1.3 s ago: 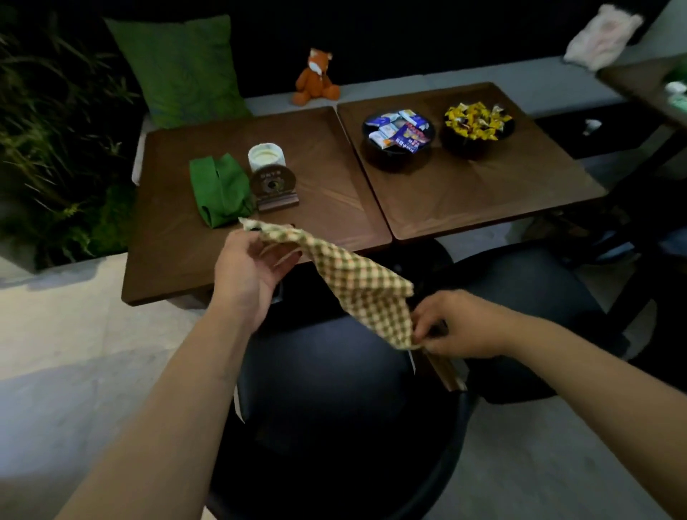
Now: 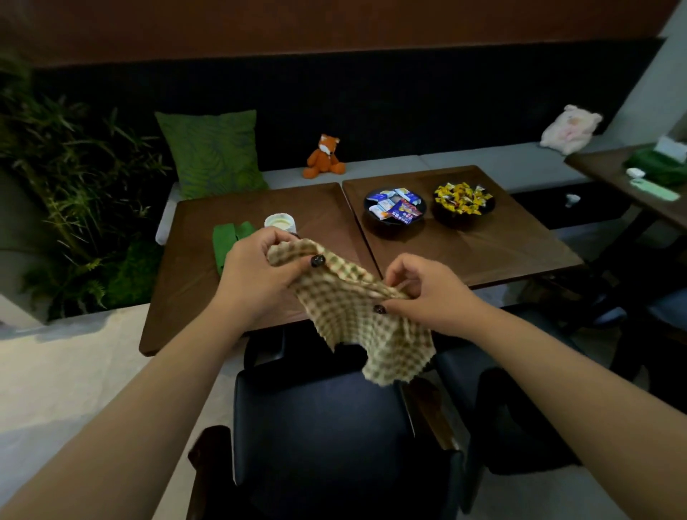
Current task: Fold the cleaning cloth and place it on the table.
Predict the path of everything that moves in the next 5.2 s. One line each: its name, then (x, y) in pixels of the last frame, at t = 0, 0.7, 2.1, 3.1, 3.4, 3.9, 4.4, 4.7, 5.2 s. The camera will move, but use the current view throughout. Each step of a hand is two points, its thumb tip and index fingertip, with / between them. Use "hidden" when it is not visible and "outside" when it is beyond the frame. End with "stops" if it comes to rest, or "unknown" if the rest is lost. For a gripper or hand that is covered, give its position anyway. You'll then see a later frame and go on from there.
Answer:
green and beige checkered cloth: (356, 313) (350, 260) (345, 309) (361, 323) (343, 299) (374, 339) (366, 278) (361, 313) (332, 322)
left hand: (314, 258)/(301, 252) (274, 204)/(278, 217) (323, 266)/(332, 264) (358, 301)/(358, 260) (333, 270)/(335, 233) (329, 309)/(341, 303) (330, 284)/(342, 266) (320, 299)/(338, 305) (308, 305)/(308, 304)
right hand: (381, 306)/(386, 287) (383, 249)/(389, 228) (372, 279)/(356, 283) (347, 238)/(366, 217) (366, 294)/(355, 280) (373, 294)/(367, 295) (400, 267)/(383, 256) (381, 286)/(375, 283) (353, 303)/(347, 301)

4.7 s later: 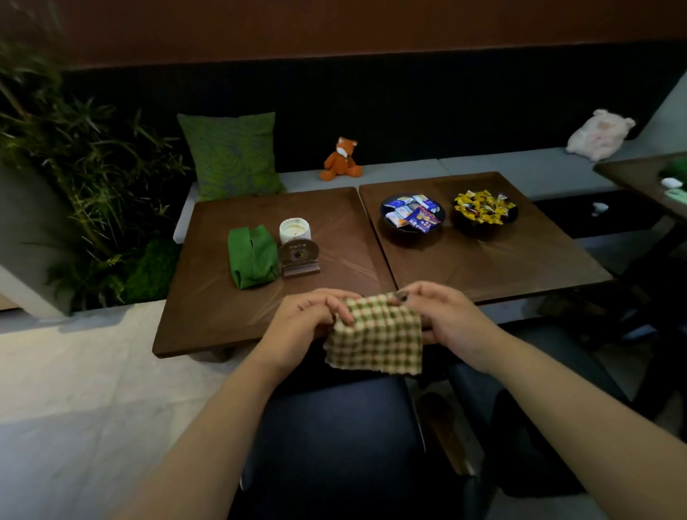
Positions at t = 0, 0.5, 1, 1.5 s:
green and beige checkered cloth: (376, 336) (344, 336) (344, 298) (339, 290)
left hand: (334, 319)/(353, 327) (321, 317)/(320, 316) (333, 315)/(327, 292) (330, 297)/(316, 279)
right hand: (398, 306)/(392, 303) (367, 316)/(361, 313) (353, 320)/(346, 300) (354, 294)/(352, 273)

